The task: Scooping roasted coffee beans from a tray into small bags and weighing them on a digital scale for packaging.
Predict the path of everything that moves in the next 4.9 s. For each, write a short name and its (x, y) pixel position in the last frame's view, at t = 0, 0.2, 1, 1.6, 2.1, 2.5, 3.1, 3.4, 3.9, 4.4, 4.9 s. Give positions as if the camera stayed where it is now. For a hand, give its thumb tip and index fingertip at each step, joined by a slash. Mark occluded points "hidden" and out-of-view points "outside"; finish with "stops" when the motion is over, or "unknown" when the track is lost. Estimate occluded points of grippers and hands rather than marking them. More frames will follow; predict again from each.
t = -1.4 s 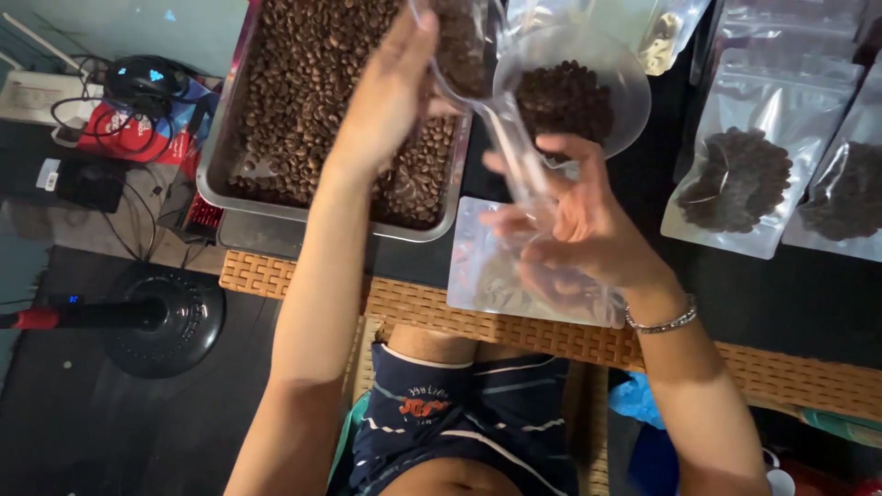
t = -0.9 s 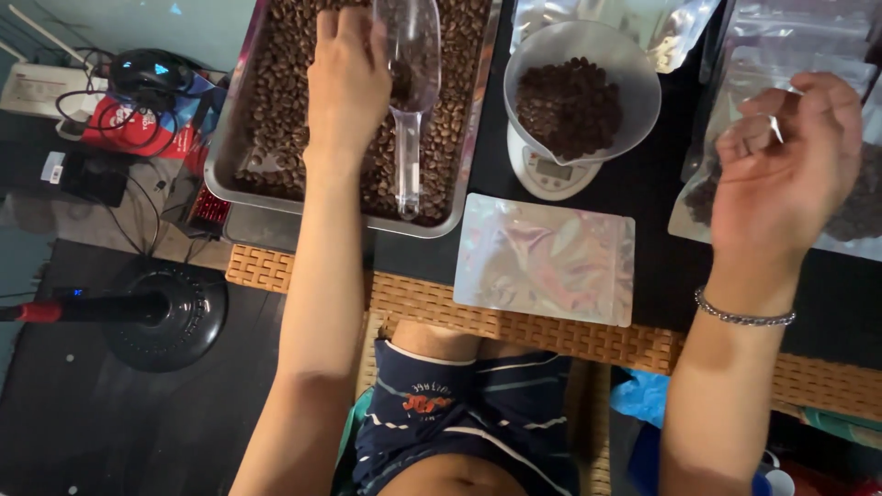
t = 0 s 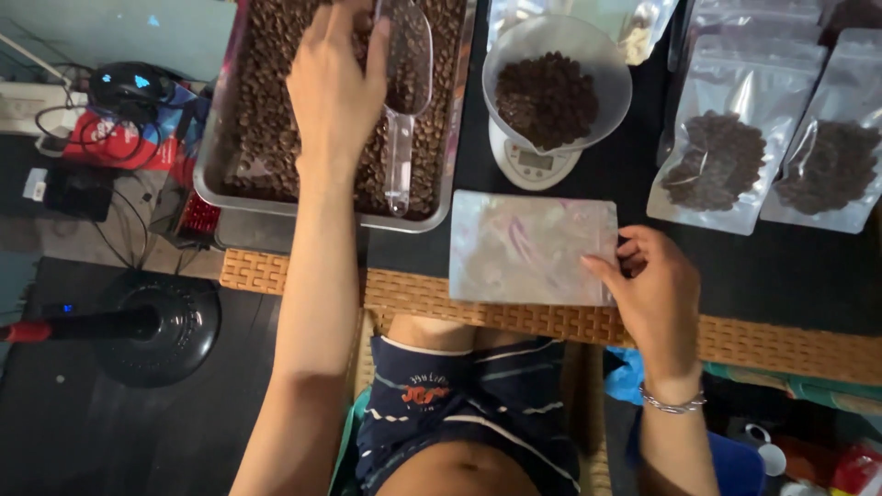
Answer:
silver and clear zip pouch: (532, 249) (540, 278) (511, 317) (510, 351) (535, 309) (545, 300) (549, 250) (546, 244) (555, 240) stops
translucent plastic bowl of coffee beans: (557, 84) (557, 84) (557, 84) (557, 84) (557, 84) (557, 84) (561, 88) (577, 74) (606, 71) (611, 74) (619, 74)
left hand: (379, 25)/(365, 10) (395, 82)/(398, 63) (525, 246)/(505, 261) (531, 252)/(569, 273) (536, 207)/(604, 224) (528, 195)/(599, 222) (571, 179)/(578, 196) (550, 182)/(584, 203) (557, 186)/(581, 190) (552, 187)/(583, 206) (549, 186)/(581, 210)
right hand: (584, 262)/(619, 233) (599, 264)/(617, 232) (562, 253)/(561, 239) (561, 276)/(550, 286) (616, 128)/(608, 126) (607, 95)/(643, 77) (616, 92)/(594, 87) (644, 86)/(629, 73) (678, 81)/(697, 27) (691, 80)/(711, 31) (704, 90)/(726, 38)

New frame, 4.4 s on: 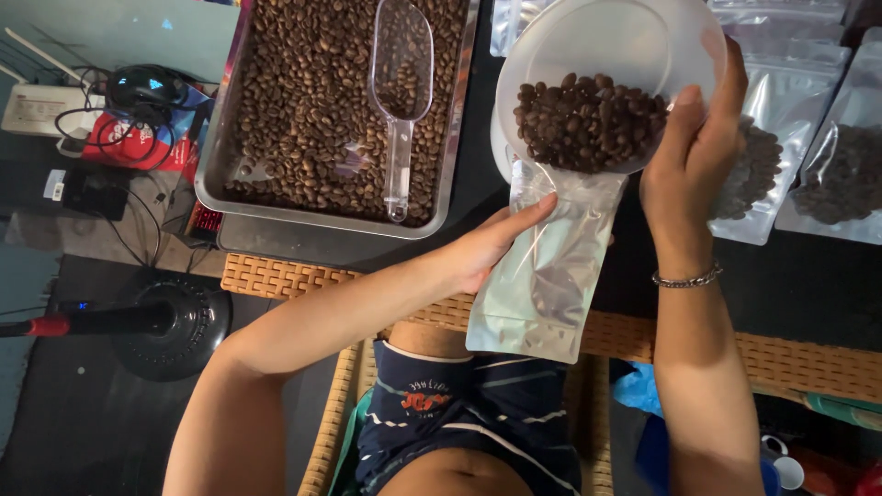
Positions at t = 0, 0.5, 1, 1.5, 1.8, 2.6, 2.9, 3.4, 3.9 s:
translucent plastic bowl of coffee beans: (611, 81) (619, 80) (622, 84) (624, 85) (619, 85) (627, 88) stops
left hand: (549, 197)/(583, 216) (547, 196)/(581, 220) (547, 197)/(581, 217) (544, 195)/(578, 211) (546, 192)/(584, 214) (542, 199)/(558, 199) (543, 197)/(566, 203) (542, 199)/(560, 203) (540, 191)/(578, 204)
right hand: (695, 89)/(717, 37) (710, 98)/(733, 43) (713, 102)/(740, 46) (717, 104)/(752, 48) (712, 103)/(740, 44) (718, 103)/(747, 42) (717, 100)/(745, 39) (718, 104)/(747, 40) (730, 104)/(756, 48)

